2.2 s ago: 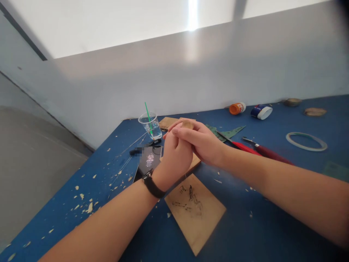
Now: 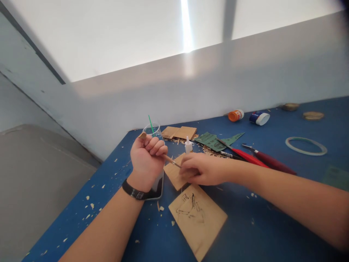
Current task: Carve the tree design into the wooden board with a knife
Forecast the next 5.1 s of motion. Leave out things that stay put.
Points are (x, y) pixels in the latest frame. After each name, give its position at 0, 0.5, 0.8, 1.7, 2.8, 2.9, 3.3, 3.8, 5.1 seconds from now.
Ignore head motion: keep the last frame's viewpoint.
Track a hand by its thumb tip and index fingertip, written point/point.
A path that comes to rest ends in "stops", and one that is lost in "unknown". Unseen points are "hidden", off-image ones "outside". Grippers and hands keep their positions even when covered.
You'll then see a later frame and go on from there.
wooden-handled carving knife: (170, 160) (166, 156) (171, 158) hidden hidden hidden (179, 151) stops
thin wood strip: hidden (174, 193) (168, 182) (186, 159) (190, 160) (191, 159) (194, 162) (188, 155) (186, 156)
left hand: (145, 130)/(145, 146) (150, 132)/(155, 131) (155, 137)/(157, 137) (188, 161)/(187, 166) (186, 161)/(192, 166) (186, 159)/(191, 164) (185, 165)/(195, 171) (183, 159)/(190, 166) (183, 157)/(187, 163)
right hand: (190, 180)/(183, 180) (192, 178)/(192, 186) (195, 169)/(195, 177) (189, 160)/(191, 165) (195, 165)/(194, 164) (194, 163)/(194, 163) (196, 165)/(199, 167) (194, 158)/(196, 161) (186, 157)/(190, 159)

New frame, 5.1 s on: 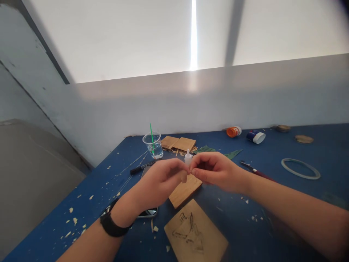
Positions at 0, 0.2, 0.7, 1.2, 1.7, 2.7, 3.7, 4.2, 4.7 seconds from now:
left hand: (186, 172)/(189, 178) (185, 174)/(190, 181) (181, 172)/(189, 179) (181, 174)/(188, 183) (184, 173)/(192, 177) (182, 168)/(189, 173) (188, 174)/(193, 175) (195, 175)/(196, 173) (196, 172)/(194, 175)
right hand: (190, 172)/(193, 174) (191, 174)/(193, 177) (194, 173)/(194, 177) (194, 178)/(193, 183) (194, 173)/(194, 181) (192, 172)/(192, 179) (194, 171)/(191, 179) (199, 173)/(196, 171) (199, 171)/(198, 177)

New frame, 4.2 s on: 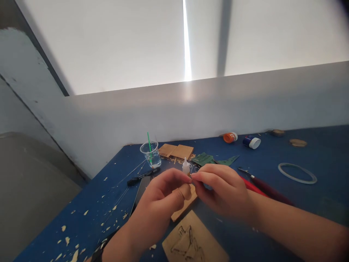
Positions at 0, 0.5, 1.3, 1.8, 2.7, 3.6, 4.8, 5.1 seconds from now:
thin wood strip: (191, 178) (189, 181) (191, 190) (189, 190) (191, 185) (195, 189) hidden hidden
left hand: (192, 185)/(193, 184) (192, 183)/(191, 186) (193, 192)/(191, 196) (196, 194)/(188, 196) (186, 189)/(190, 195) (196, 190)/(196, 196) (189, 202)/(194, 217) (171, 180)/(176, 185)
right hand: (196, 183)/(192, 182) (195, 182)/(194, 188) (183, 206)/(198, 198) (188, 191)/(197, 194) (196, 190)/(200, 195) (193, 193)/(199, 188) (194, 200)/(196, 201) (197, 193)/(196, 197)

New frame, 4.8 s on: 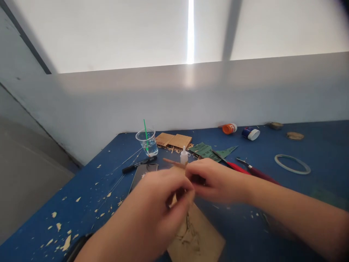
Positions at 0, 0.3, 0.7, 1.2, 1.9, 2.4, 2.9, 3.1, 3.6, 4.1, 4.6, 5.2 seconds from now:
thin wood strip: hidden hidden hidden (173, 198) (171, 198) (171, 203) hidden hidden hidden hidden hidden (188, 229)
left hand: (187, 191)/(193, 205) (168, 168)/(173, 174) (173, 183)/(183, 175) (174, 212)/(188, 210) (169, 208)/(176, 203) (173, 226)/(177, 212) (179, 236)/(192, 219) (179, 236)/(192, 218) (179, 235)/(191, 218) (178, 237)/(188, 217) (177, 236)/(184, 221) (176, 240)/(188, 220)
right hand: (192, 188)/(194, 189) (194, 181)/(194, 185) (203, 218)/(199, 226) (201, 225)/(192, 218) (196, 227)/(186, 243) (193, 232)/(187, 250) (200, 230)/(193, 234) (197, 228)/(194, 234) (200, 231)/(195, 240) unknown

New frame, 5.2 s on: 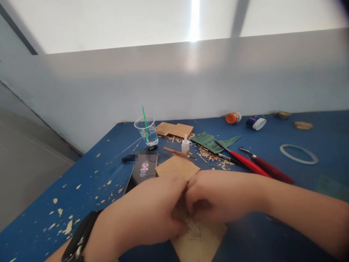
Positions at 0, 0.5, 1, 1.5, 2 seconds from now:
left hand: (176, 227)/(189, 208) (176, 220)/(183, 211) (176, 225)/(181, 208) (175, 210)/(181, 205) (176, 210)/(189, 198)
right hand: (202, 216)/(197, 224) (204, 219)/(202, 224) (204, 212)/(197, 212) (198, 219)/(202, 213) (206, 199)/(201, 198)

